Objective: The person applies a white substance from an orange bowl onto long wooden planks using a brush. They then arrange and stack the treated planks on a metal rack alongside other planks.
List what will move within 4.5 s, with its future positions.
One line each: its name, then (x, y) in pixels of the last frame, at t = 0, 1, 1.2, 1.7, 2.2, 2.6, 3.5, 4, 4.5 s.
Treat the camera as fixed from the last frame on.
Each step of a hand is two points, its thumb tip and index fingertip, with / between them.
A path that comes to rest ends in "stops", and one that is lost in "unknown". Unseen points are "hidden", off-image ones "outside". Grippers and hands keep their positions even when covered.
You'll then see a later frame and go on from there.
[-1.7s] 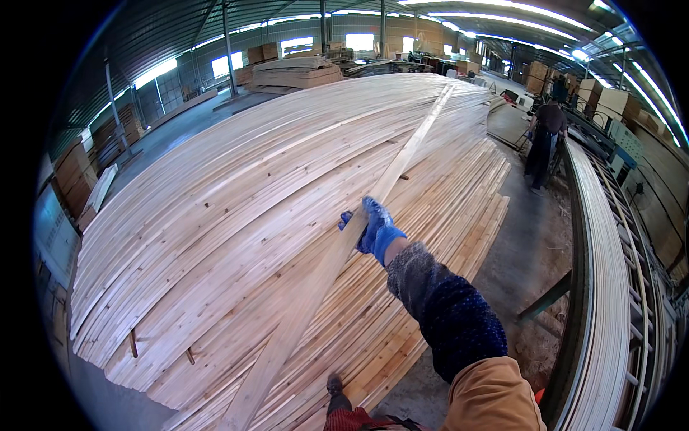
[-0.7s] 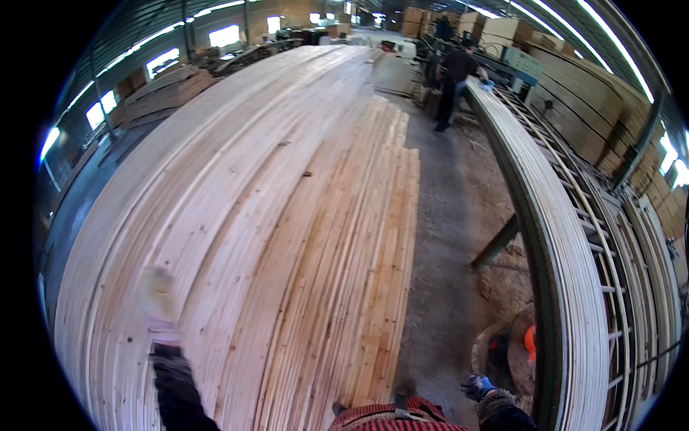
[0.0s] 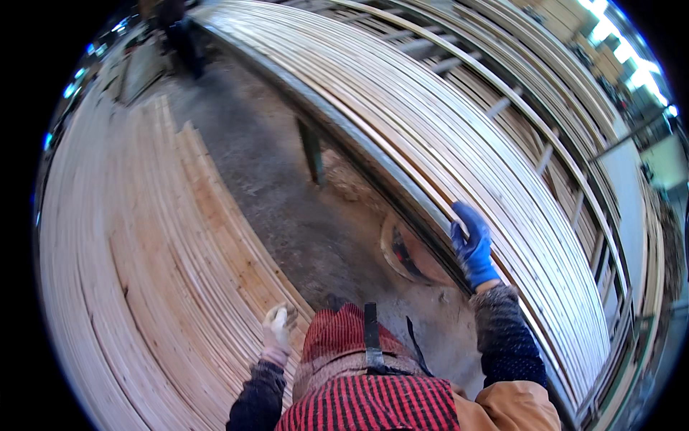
orange bowl with handle: hidden hidden hidden (322, 262) (193, 276) (175, 232) (143, 130) (140, 86) (146, 44)
putty knife with wooden handle: hidden hidden hidden (336, 278) (209, 281) (189, 240) (151, 141) (146, 95) (151, 51)
left hand: (283, 308)/(286, 303) (428, 263)/(428, 262) (431, 261)/(431, 262) (343, 297)/(344, 300) (221, 279)/(223, 281) (181, 231)/(183, 233) (158, 137)/(159, 138) (150, 94)/(151, 96) (153, 54)/(153, 56)
right hand: (457, 222)/(458, 207) (493, 211)/(505, 190) (493, 209)/(505, 190) (498, 207)/(506, 191) (459, 129)/(461, 121) (222, 54)/(218, 48) (192, 53)/(190, 53) (179, 49)/(178, 49) (154, 52)/(153, 49)

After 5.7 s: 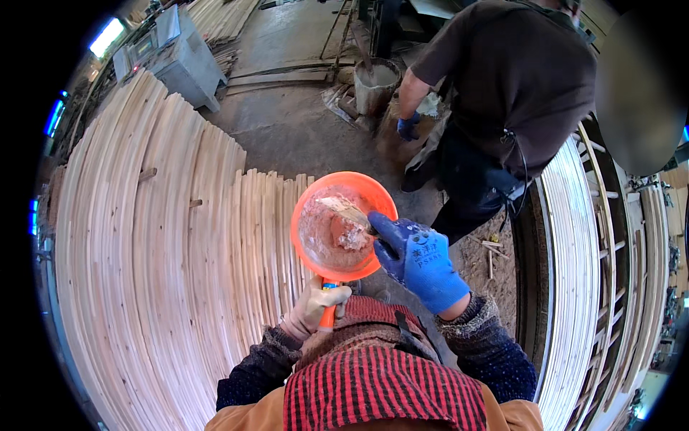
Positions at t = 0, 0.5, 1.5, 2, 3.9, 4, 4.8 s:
orange bowl with handle: (343, 226) (360, 220) (418, 152) (489, 123) (452, 50) stops
putty knife with wooden handle: (362, 220) (364, 232) (448, 161) (526, 139) (490, 42) (489, 42) (507, 53)
left hand: (348, 291)/(347, 286) (363, 284)/(360, 277) (400, 194)/(399, 193) (490, 156)/(483, 157) (482, 64)/(483, 63) stops
right hand: (379, 246)/(376, 216) (388, 255)/(383, 225) (454, 176)/(451, 168) (534, 147)/(524, 145) (498, 48)/(502, 48) (497, 45)/(495, 46) (514, 52)/(512, 55)

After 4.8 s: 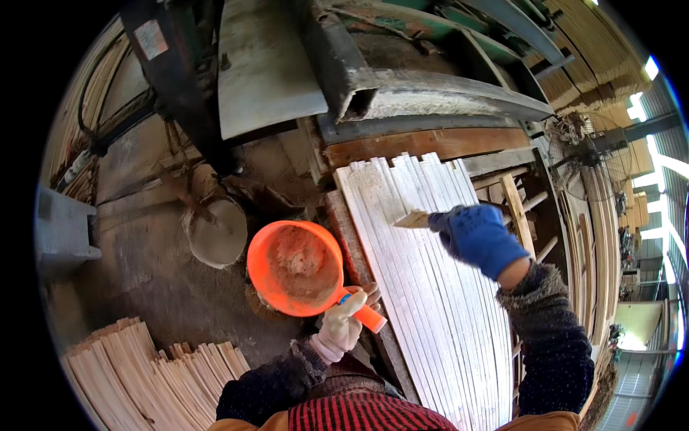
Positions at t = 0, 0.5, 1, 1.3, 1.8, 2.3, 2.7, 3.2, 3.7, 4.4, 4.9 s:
orange bowl with handle: (296, 268) (297, 264) (292, 264) (293, 262) (295, 261) (296, 261) (302, 259) (295, 263) (293, 247) (456, 411) outside
putty knife with wooden handle: (426, 220) (427, 188) (461, 187) (467, 208) (471, 192) (473, 189) (451, 186) (434, 207) (461, 181) outside outside
left hand: (360, 295)/(363, 289) (361, 298)/(360, 292) (355, 301)/(353, 294) (351, 301)/(350, 292) (347, 297)/(349, 288) (350, 297)/(352, 292) (353, 295)/(355, 290) (357, 295)/(356, 289) (341, 312)/(336, 300) outside outside
right hand: (441, 226)/(436, 220) (446, 213)/(442, 197) (474, 201)/(470, 196) (478, 220)/(471, 208) (486, 211)/(482, 203) (486, 211)/(480, 202) (451, 203)/(450, 191) (445, 220)/(437, 205) (474, 202)/(468, 192) outside outside

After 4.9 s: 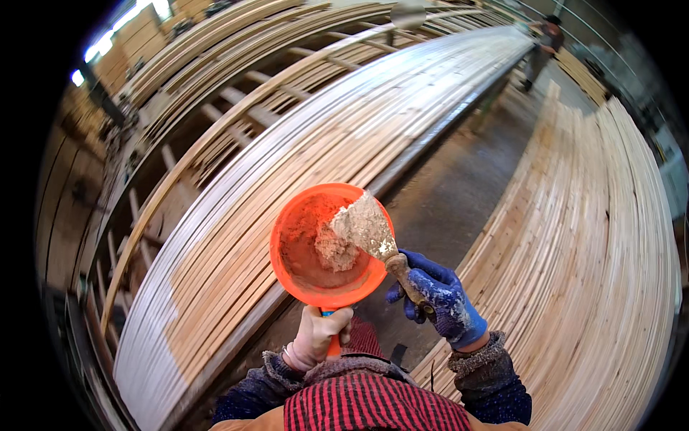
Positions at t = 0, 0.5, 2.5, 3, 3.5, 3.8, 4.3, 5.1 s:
orange bowl with handle: (332, 246) (508, 148) (571, 75) (572, 73) (575, 71) (576, 68) (566, 57) (558, 51)
putty knife with wooden handle: (390, 256) (544, 166) (581, 82) (579, 78) (581, 78) (582, 75) (570, 58) (556, 50)
left hand: (350, 312)/(350, 312) (506, 176)/(504, 181) (574, 81)/(573, 81) (573, 75)/(572, 77) (577, 74)/(577, 74) (578, 72)/(578, 73) (570, 61)/(570, 62) (563, 56)/(564, 57)
right hand: (410, 271)/(392, 258) (555, 171)/(541, 172) (583, 84)/(581, 84) (581, 79)/(579, 80) (584, 79)/(581, 79) (585, 76)/(582, 76) (573, 60)/(571, 60) (558, 49)/(557, 51)

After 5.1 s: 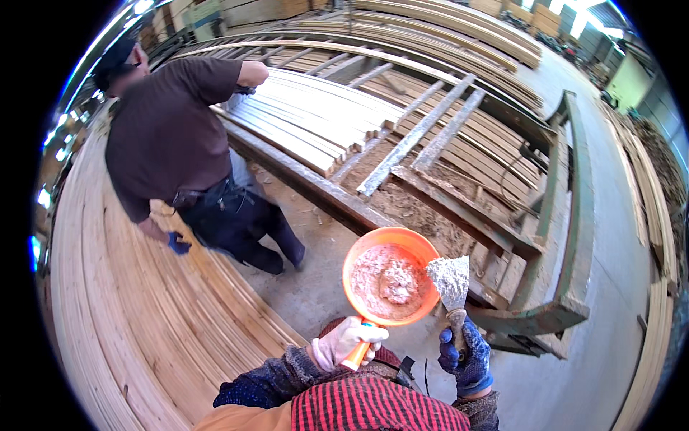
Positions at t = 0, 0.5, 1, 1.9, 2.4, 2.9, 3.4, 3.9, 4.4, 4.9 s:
orange bowl with handle: (392, 276) (277, 167) (238, 151) (239, 154) (242, 153) (240, 153) stops
putty knife with wooden handle: (455, 309) (407, 201) (383, 150) (348, 154) (348, 146) (380, 143) (372, 121) (400, 130) (415, 130) (401, 128)
left hand: (386, 334)/(380, 340) (294, 211)/(300, 210) (276, 157)/(275, 153) (284, 153)/(282, 150) (287, 154)/(285, 151) (284, 156)/(282, 154) stops
right hand: (469, 324)/(452, 317) (421, 213)/(403, 215) (393, 151)/(384, 158) (362, 157)/(350, 148) (361, 153)/(354, 146) (390, 141)/(387, 140) (382, 126)/(379, 126) (409, 130)/(407, 130) (424, 131)/(426, 135) (408, 136)/(407, 133)

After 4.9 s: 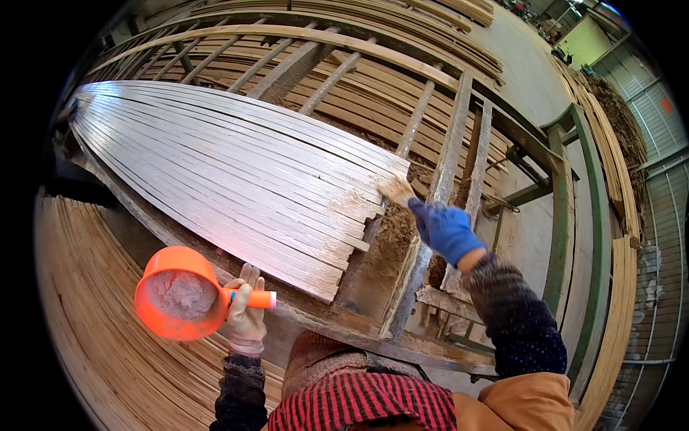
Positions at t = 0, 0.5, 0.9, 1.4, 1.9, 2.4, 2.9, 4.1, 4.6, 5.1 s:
orange bowl with handle: (181, 293) (181, 297) (183, 295) (181, 303) (184, 297) (176, 294) (149, 325) (115, 225) hidden hidden
putty knife with wooden handle: (409, 199) (404, 201) (390, 193) (385, 261) (382, 204) (409, 204) (168, 295) (120, 228) hidden hidden
left hand: (245, 288)/(238, 280) (242, 286)/(237, 279) (246, 283)/(241, 277) (242, 286)/(239, 281) (244, 283)/(240, 279) (241, 295)/(235, 289) (183, 364)/(188, 360) (123, 245)/(123, 243) (138, 189)/(142, 188) (116, 286)/(120, 285)
right hand: (422, 218)/(416, 206) (417, 217)/(411, 205) (404, 205)/(401, 204) (397, 273)/(399, 264) (408, 211)/(408, 206) (427, 218)/(421, 209) (188, 313)/(169, 293) (102, 161)/(103, 158) (93, 161)/(95, 158) (96, 175)/(96, 171)

